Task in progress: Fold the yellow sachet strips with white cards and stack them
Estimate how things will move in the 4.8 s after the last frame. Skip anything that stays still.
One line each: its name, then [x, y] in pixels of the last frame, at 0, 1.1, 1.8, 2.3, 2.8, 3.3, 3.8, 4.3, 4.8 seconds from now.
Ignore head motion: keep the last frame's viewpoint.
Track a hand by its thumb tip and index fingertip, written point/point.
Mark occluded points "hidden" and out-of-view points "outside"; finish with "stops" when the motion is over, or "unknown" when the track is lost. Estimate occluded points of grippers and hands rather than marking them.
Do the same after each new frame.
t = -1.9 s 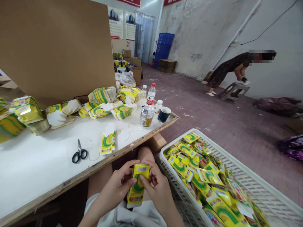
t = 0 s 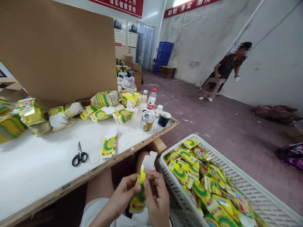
yellow and green card box: [141, 186] [142, 186] [142, 188] [140, 184] [139, 184] [142, 187] [225, 199] stops
left hand: [144, 188]/[151, 181] [137, 186]/[138, 166] [139, 189]/[137, 162] [137, 182]/[139, 166] [138, 184]/[140, 165] [140, 181]/[141, 165] [106, 151]/[101, 145] [107, 149]/[104, 147] [106, 146]/[103, 146]
right hand: [146, 179]/[145, 174] [148, 179]/[148, 166] [148, 176]/[147, 170] [143, 178]/[143, 165] [143, 179]/[144, 165] [148, 172]/[148, 169] [163, 170]/[164, 167] [158, 169]/[159, 167] [159, 171]/[158, 169]

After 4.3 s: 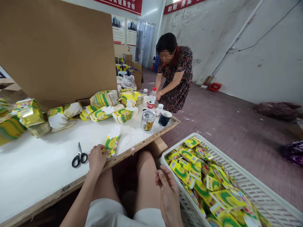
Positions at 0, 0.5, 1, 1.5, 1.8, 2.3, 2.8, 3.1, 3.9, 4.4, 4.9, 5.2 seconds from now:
yellow and green card box: [111, 143] [108, 143] [142, 169] [141, 171] [147, 183] [140, 184] [142, 182] [141, 192] [139, 192] [140, 193] [208, 163] hidden
left hand: [107, 149]/[105, 147] [106, 147]/[103, 147] [136, 183]/[137, 185] [138, 188]/[140, 188] [146, 194]/[145, 192] [140, 180]/[145, 178] [138, 183]/[134, 162] [141, 196]/[138, 179] [137, 189]/[140, 169] [141, 190]/[141, 171] [107, 149]/[100, 143] [107, 150]/[104, 147]
right hand: [160, 169]/[160, 167] [161, 172]/[159, 170] [146, 180]/[151, 162] [143, 179]/[147, 164] [148, 178]/[150, 169] [147, 178]/[149, 166] [151, 179]/[151, 168] [148, 180]/[144, 180] [143, 183]/[142, 170] [145, 178]/[141, 170] [165, 171]/[166, 167] [154, 171]/[155, 169]

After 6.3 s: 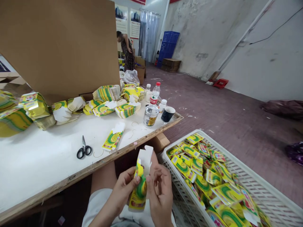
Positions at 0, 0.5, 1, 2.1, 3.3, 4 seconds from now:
yellow and green card box: [141, 183] [143, 176] [140, 187] [140, 186] [211, 167] [211, 167]
yellow and green card box: hidden hidden hidden hidden [109, 136] [114, 143]
small stack of flat yellow card boxes: [113, 139] [113, 139] [113, 139] [113, 139] [113, 139] [116, 146]
left hand: [142, 176]/[147, 171] [139, 175]/[135, 159] [138, 185]/[135, 172] [141, 182]/[144, 166] [109, 139]/[108, 135] [114, 146]/[109, 146]
right hand: [150, 175]/[154, 165] [150, 173]/[152, 162] [148, 177]/[144, 171] [144, 178]/[143, 166] [157, 167]/[156, 164] [134, 162]/[135, 158]

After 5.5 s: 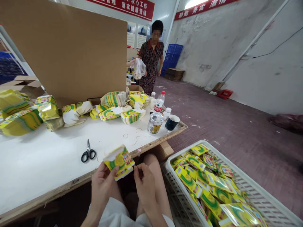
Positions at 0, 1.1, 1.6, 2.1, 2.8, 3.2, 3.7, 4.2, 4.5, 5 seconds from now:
yellow and green card box: [117, 160] [112, 143] [125, 161] [137, 193] [146, 185] [149, 202] [145, 198] [151, 202] hidden hidden
small stack of flat yellow card boxes: [121, 163] [117, 145] stops
left hand: [119, 165]/[114, 157] [114, 144]/[111, 140] [124, 159]/[124, 160] [136, 183]/[143, 178] [144, 183]/[140, 165] [148, 198]/[145, 177] [145, 194]/[148, 179] [154, 195]/[152, 180] [125, 149]/[119, 140] [114, 147]/[111, 145]
right hand: [136, 166]/[134, 173] [145, 141]/[144, 138] [131, 161]/[129, 147] [137, 175]/[137, 173] [154, 182]/[154, 171] [156, 185]/[152, 188] [151, 190]/[149, 176] [156, 183]/[154, 181] [201, 183]/[204, 179] [158, 179]/[155, 177]

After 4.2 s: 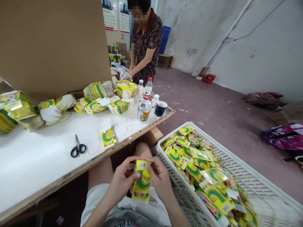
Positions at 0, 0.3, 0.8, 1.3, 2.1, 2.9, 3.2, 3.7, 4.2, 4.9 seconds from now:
yellow and green card box: hidden [108, 133] [110, 134] [111, 134] [136, 172] [136, 168] [136, 180] [136, 175] [141, 177] hidden
left hand: [144, 173]/[142, 162] [116, 139]/[109, 131] [106, 139]/[103, 137] [107, 137]/[103, 135] [134, 174]/[140, 168] [132, 167]/[129, 151] [135, 176]/[133, 162] [135, 170]/[136, 158] [141, 172]/[139, 159] [110, 137]/[105, 133]
right hand: [147, 163]/[144, 162] [184, 157]/[187, 154] [148, 160]/[146, 159] [145, 162]/[143, 160] [137, 165]/[139, 159] [142, 165]/[143, 153] [142, 165]/[139, 171] [140, 166]/[139, 156] [145, 164]/[141, 156] [172, 155]/[172, 153]

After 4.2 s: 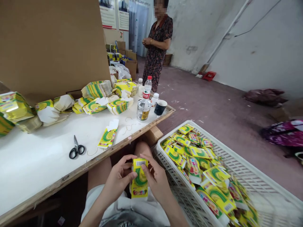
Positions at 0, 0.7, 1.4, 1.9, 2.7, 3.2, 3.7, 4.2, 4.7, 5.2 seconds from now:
yellow and green card box: hidden [110, 134] [102, 136] [137, 172] [139, 169] [145, 178] [145, 181] [194, 183] [216, 203] [216, 203]
left hand: [140, 173]/[138, 159] [108, 137]/[104, 134] [112, 141]/[109, 140] [135, 167]/[142, 165] [136, 169]/[135, 153] [141, 174]/[142, 162] [145, 175]/[146, 161] [132, 152]/[131, 145] [109, 138]/[100, 134] [107, 140]/[96, 137]
right hand: [144, 165]/[140, 156] [172, 154]/[172, 153] [145, 158]/[141, 151] [140, 163]/[140, 158] [146, 166]/[145, 157] [158, 165]/[150, 161] [148, 174]/[147, 160] [194, 169]/[185, 166] [215, 194]/[209, 188] [173, 175]/[169, 173]

